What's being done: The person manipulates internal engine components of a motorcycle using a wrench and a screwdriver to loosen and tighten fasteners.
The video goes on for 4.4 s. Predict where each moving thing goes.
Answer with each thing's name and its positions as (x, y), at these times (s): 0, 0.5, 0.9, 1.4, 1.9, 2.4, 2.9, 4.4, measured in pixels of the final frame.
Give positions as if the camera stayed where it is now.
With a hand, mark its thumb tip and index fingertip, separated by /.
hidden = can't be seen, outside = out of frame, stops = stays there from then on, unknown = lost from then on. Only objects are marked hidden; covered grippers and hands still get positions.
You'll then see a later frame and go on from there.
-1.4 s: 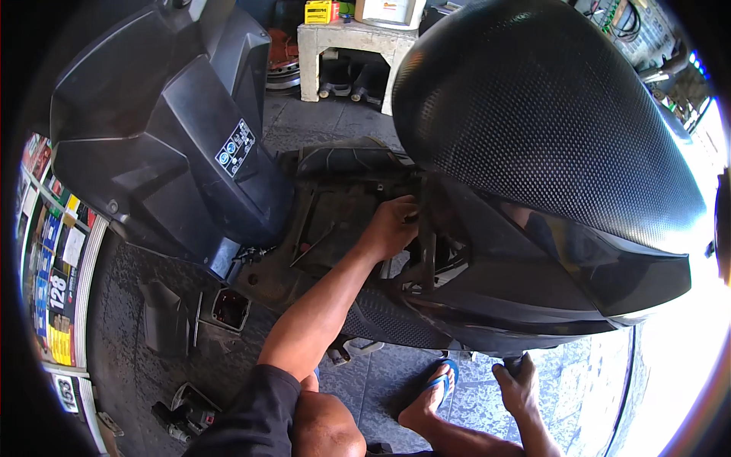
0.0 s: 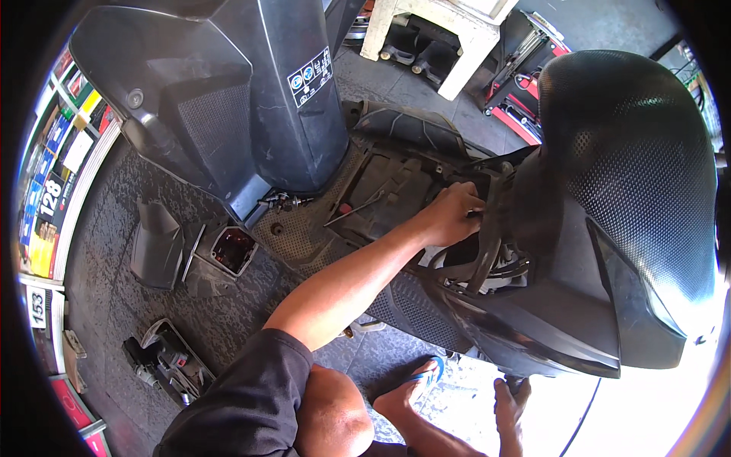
slim metal ring wrench: (353, 211) (353, 211) (353, 211) (353, 211) (346, 185) (410, 174) (436, 196) hidden
left hand: (482, 222)/(485, 209) (450, 213)/(453, 197) (444, 218)/(451, 205) (442, 219)/(446, 198) (391, 200)/(377, 185) (425, 175)/(421, 199) (432, 174)/(446, 201) (439, 167)/(458, 204)
right hand: (499, 380)/(507, 376) (499, 380)/(506, 375) (499, 380)/(506, 376) (498, 380)/(506, 376) (508, 393)/(513, 386) (433, 273)/(463, 227) (467, 201)/(473, 203) (457, 182)/(467, 183)

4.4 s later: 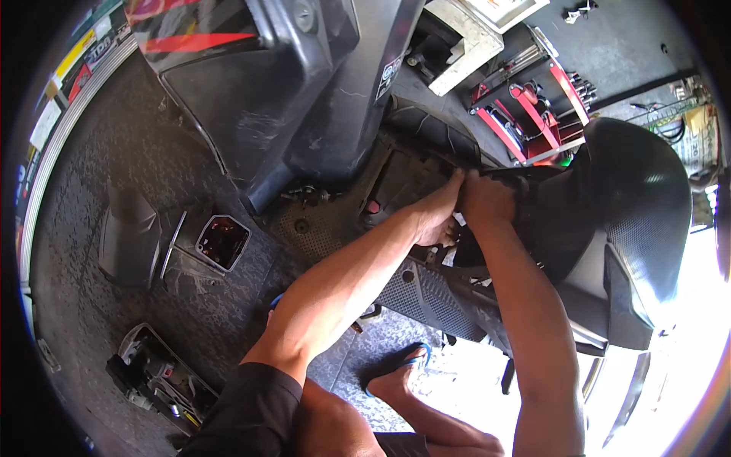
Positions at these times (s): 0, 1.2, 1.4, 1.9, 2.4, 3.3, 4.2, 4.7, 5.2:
slim metal ring wrench: hidden hidden hidden hidden hidden hidden (531, 343) (502, 358) (504, 357)
left hand: (458, 171)/(462, 205) (468, 168)/(462, 208) (473, 169)/(464, 211) (469, 170)/(462, 209) (457, 171)/(465, 214) (458, 176)/(459, 195) (450, 221)/(452, 218) (450, 224)/(450, 225) (447, 224)/(452, 226)
right hand: (470, 186)/(477, 188) (478, 176)/(485, 172) (479, 176)/(486, 172) (478, 173)/(486, 167) (475, 153)/(479, 152) (466, 189)/(471, 185) (531, 349)/(535, 345) (503, 366)/(505, 366) (506, 364)/(510, 365)

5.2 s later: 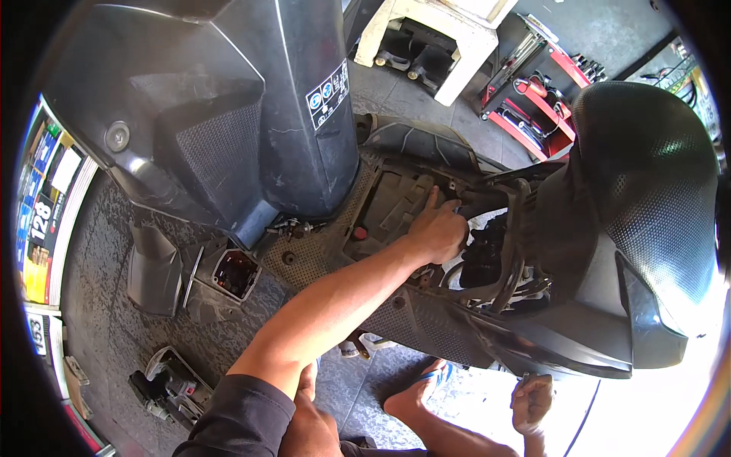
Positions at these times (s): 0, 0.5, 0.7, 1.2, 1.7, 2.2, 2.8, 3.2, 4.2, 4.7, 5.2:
left hand: (453, 240)/(459, 242) (454, 244)/(456, 244) (457, 244)/(457, 243) (456, 245)/(452, 243) (459, 240)/(460, 240) (460, 245)/(453, 243) (452, 246)/(454, 246) (430, 232)/(446, 207) (440, 250)/(446, 236) (465, 242)/(464, 232) (460, 243)/(461, 239)
right hand: (522, 388)/(527, 389) (523, 389)/(525, 391) (522, 391)/(525, 390) (521, 388)/(526, 388) (519, 388)/(525, 387) (521, 390)/(522, 390) (517, 391)/(519, 390) (495, 381)/(499, 375) (495, 393)/(501, 378) (521, 392)/(539, 364) (530, 358)/(536, 343)

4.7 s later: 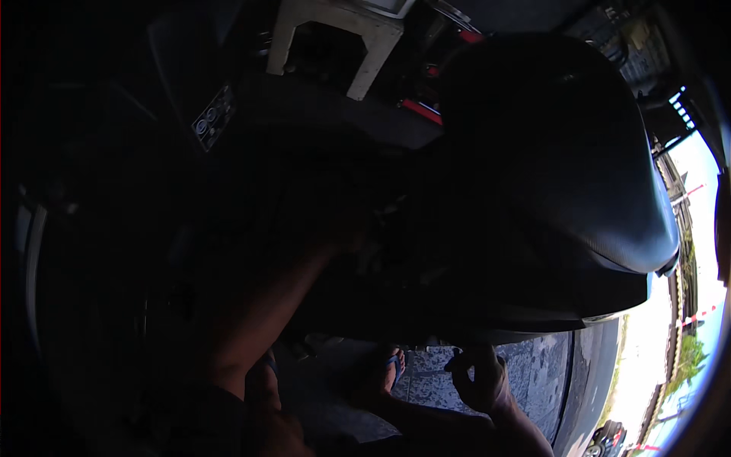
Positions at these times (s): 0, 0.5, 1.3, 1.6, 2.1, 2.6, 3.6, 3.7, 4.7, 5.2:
slim metal ring wrench: hidden hidden (368, 170) (358, 188) (352, 195) hidden hidden hidden hidden hidden
left hand: (364, 231)/(362, 221) (359, 233)/(360, 229) (360, 209)/(362, 205) (361, 202)/(351, 210) (332, 170)/(338, 165) (331, 171)/(350, 186) (339, 177)/(373, 194) (338, 177)/(370, 193) (332, 172)/(358, 185) (342, 178)/(374, 198)
right hand: (460, 363)/(467, 335) (442, 337)/(445, 322) (373, 161)/(377, 157) (368, 168)/(375, 163) (385, 208)/(382, 207) (380, 213)/(376, 206) (376, 213)/(376, 210) (374, 215)/(374, 213) (366, 229)/(372, 214) (367, 237)/(372, 218)

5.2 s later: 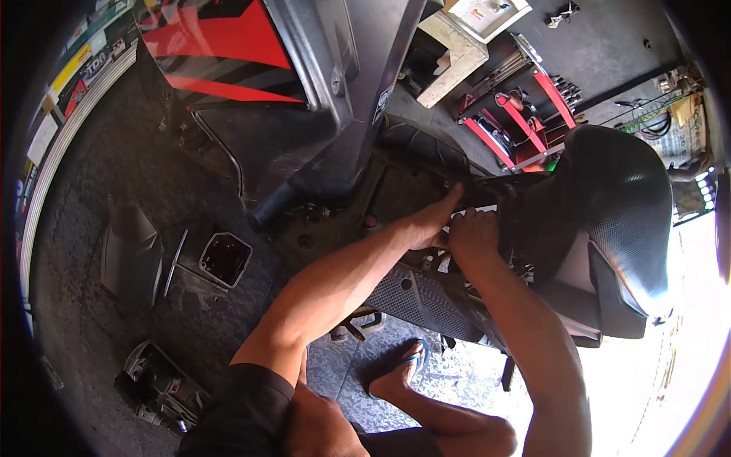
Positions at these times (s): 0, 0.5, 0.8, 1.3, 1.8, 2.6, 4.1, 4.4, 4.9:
slim metal ring wrench: hidden (453, 339) (459, 387) (452, 389) (458, 388) (460, 389) (454, 390) stops
left hand: (458, 182)/(468, 207) (443, 231)/(446, 225) (443, 235)/(452, 229) (434, 234)/(445, 231) (434, 233)/(446, 234) (435, 230)/(442, 230) (477, 234)/(481, 225) (476, 234)/(482, 226) (477, 229)/(482, 219)
right hand: (454, 238)/(462, 223) (454, 361)/(456, 354) (467, 396)/(467, 389) (460, 400)/(462, 391) (465, 398)/(466, 390) (469, 399)/(470, 392) (458, 407)/(460, 395) (456, 411)/(462, 394) (459, 404)/(461, 393)

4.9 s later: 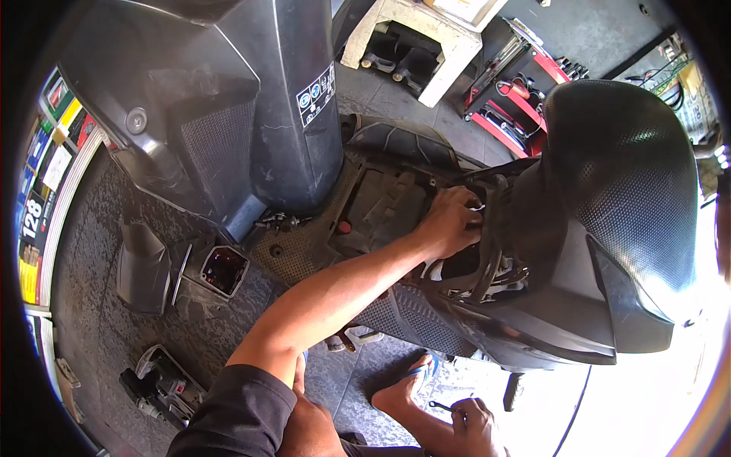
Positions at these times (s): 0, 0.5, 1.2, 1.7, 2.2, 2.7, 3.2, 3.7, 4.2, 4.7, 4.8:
slim metal ring wrench: (449, 408) (449, 409) (451, 408) (451, 409) (446, 406) (442, 401) (455, 221) (449, 223) (446, 221) (459, 219) (463, 217)
left hand: (476, 232)/(482, 221) (442, 233)/(447, 220) (440, 233)/(448, 212) (469, 237)/(448, 237) (477, 238)/(459, 239) (462, 221)/(458, 224) (442, 209)/(448, 221) (455, 203)/(455, 223) (460, 195)/(461, 219) (453, 236)/(461, 235) (456, 245)/(459, 234)
right hand: (454, 425)/(456, 413) (459, 418)/(458, 412) (455, 423)/(459, 415) (463, 418)/(460, 414) (458, 408)/(454, 408) (460, 398)/(455, 401) (463, 238)/(462, 235) (465, 233)/(465, 230) (456, 243)/(458, 239) (466, 246)/(469, 235) (474, 249)/(477, 228)

